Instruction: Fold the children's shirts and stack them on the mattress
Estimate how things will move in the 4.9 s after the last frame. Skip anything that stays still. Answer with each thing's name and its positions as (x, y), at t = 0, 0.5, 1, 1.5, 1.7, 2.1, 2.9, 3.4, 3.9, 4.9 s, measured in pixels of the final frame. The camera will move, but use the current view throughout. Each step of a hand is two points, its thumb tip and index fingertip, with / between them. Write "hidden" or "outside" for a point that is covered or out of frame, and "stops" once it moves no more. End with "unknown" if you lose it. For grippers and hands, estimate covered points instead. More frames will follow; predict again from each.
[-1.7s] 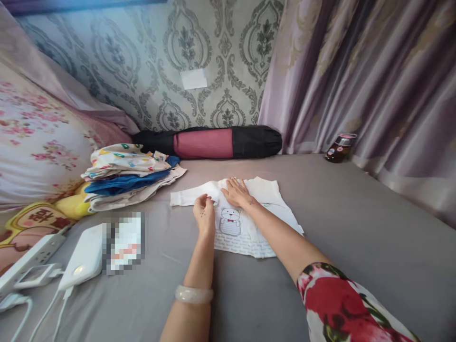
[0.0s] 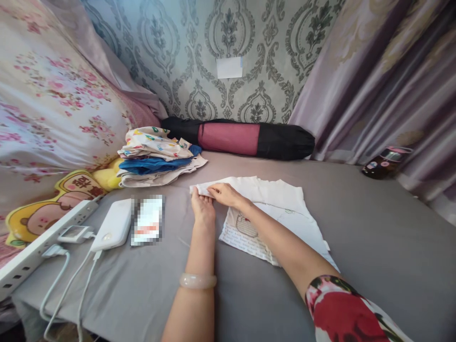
left hand: (195, 187)/(202, 184) (201, 187)/(201, 185) (238, 179)/(238, 179) (266, 199)/(264, 190) (251, 198)/(250, 188) (241, 206)/(246, 199) (253, 209)/(251, 198) (253, 209)/(251, 197) (254, 210)/(253, 198) (239, 202)/(242, 191)
right hand: (210, 188)/(208, 194) (239, 189)/(238, 186) (235, 190)/(236, 184) unknown

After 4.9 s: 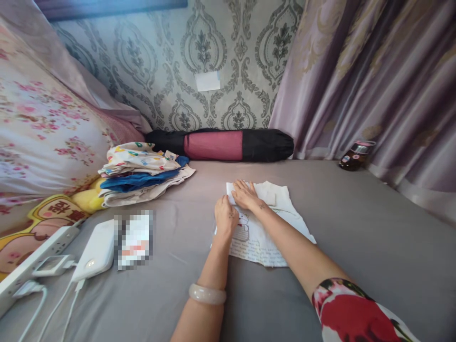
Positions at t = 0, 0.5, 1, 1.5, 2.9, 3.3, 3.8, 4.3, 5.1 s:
white baby shirt with bear print: (260, 222) (261, 221) (258, 221) (258, 221) (263, 222) (264, 223) (265, 224) (260, 216) (259, 196)
left hand: (229, 207)/(231, 196) (225, 204)/(228, 195) (241, 208)/(242, 199) (246, 213)/(243, 201) (220, 236)/(214, 225) (224, 230)/(217, 222) (217, 246)/(225, 231) (219, 224)/(223, 221) (227, 190)/(230, 189)
right hand: (233, 191)/(233, 183) (224, 193)/(225, 185) (249, 192)/(250, 185) (253, 195)/(252, 188) (313, 252)/(309, 239) (310, 244)/(306, 232) (323, 266)/(303, 245) (305, 230)/(292, 224) (290, 189)/(288, 188)

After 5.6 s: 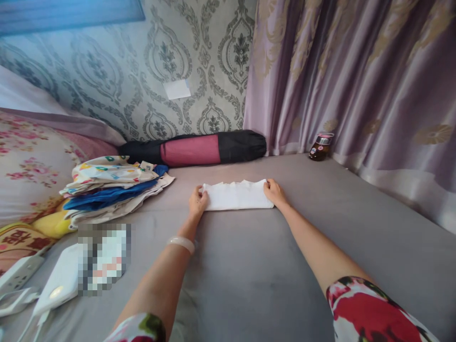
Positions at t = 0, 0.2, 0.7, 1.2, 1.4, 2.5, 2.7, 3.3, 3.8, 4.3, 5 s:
left hand: (204, 193)/(203, 188) (203, 194)/(204, 187) (205, 193)/(207, 191) (232, 194)/(234, 189) (230, 195)/(231, 189) (219, 195)/(217, 189) (217, 196)/(214, 189) (216, 196)/(204, 190) (220, 194)/(216, 189) (225, 194)/(221, 191) (232, 194)/(229, 189)
right hand: (265, 184)/(265, 182) (267, 184)/(267, 181) (266, 183)/(265, 181) (235, 195)/(230, 187) (234, 195)/(230, 188) (244, 192)/(244, 185) (248, 193)/(250, 185) (255, 191)/(263, 184) (254, 189)/(259, 183) (249, 191)/(253, 185) (240, 192)/(242, 185)

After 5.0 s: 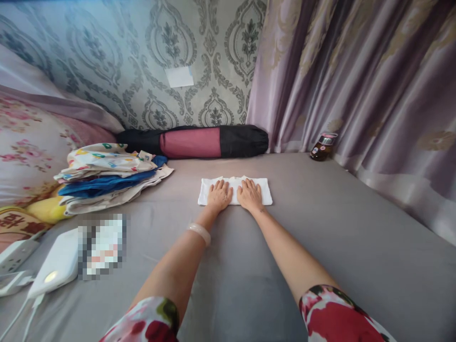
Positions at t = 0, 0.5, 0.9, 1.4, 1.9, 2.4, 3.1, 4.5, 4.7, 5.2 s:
left hand: (231, 189)/(228, 184) (230, 188)/(232, 186) (230, 189)/(231, 184) (205, 193)/(206, 189) (200, 192)/(202, 191) (196, 191)/(199, 191) (197, 191)/(199, 192) (209, 196)/(212, 189) stops
right hand: (240, 187)/(242, 181) (236, 187)/(234, 182) (234, 188)/(232, 182) (226, 187)/(225, 183) (224, 187)/(225, 183) (216, 188)/(220, 181) (207, 188)/(210, 181) (214, 189)/(215, 182) (214, 190)/(214, 183) (226, 188)/(227, 182)

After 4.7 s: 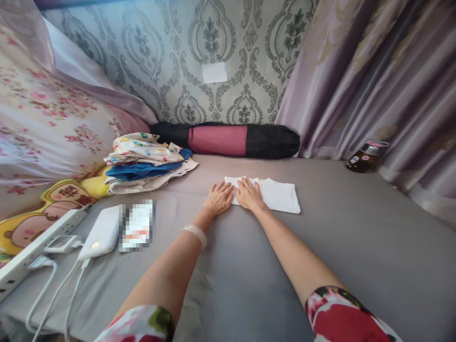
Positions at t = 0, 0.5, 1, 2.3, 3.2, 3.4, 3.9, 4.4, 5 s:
left hand: (233, 195)/(235, 188) (235, 197)/(236, 188) (236, 198)/(237, 190) (236, 198)/(237, 190) (236, 193)/(236, 187) (236, 184)/(234, 186) unknown
right hand: (237, 189)/(238, 181) (251, 188)/(251, 182) (252, 189)/(251, 183) (273, 193)/(273, 186) (276, 192)/(283, 185) (284, 189)/(281, 190) (283, 192)/(280, 188) (284, 192)/(282, 188) (293, 182)/(292, 177)

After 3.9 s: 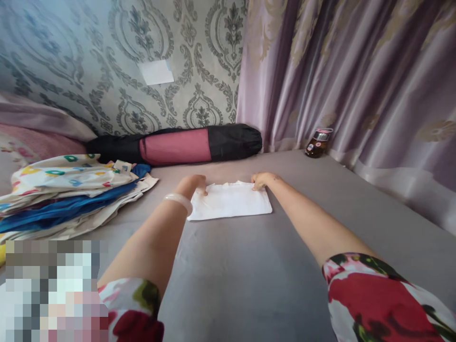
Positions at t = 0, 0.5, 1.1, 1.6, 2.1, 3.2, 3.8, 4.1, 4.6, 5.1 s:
white baby shirt with bear print: (229, 200) (229, 200) (230, 198) (237, 234) (234, 240) (232, 234) stops
right hand: (254, 192)/(251, 188) (255, 191)/(253, 187) (259, 181)/(258, 176) (281, 223)/(270, 221) (293, 252)/(274, 249) (232, 225)/(233, 210) (247, 219)/(249, 207) (254, 221)/(254, 207) (252, 219)/(251, 205) (243, 222)/(243, 209)

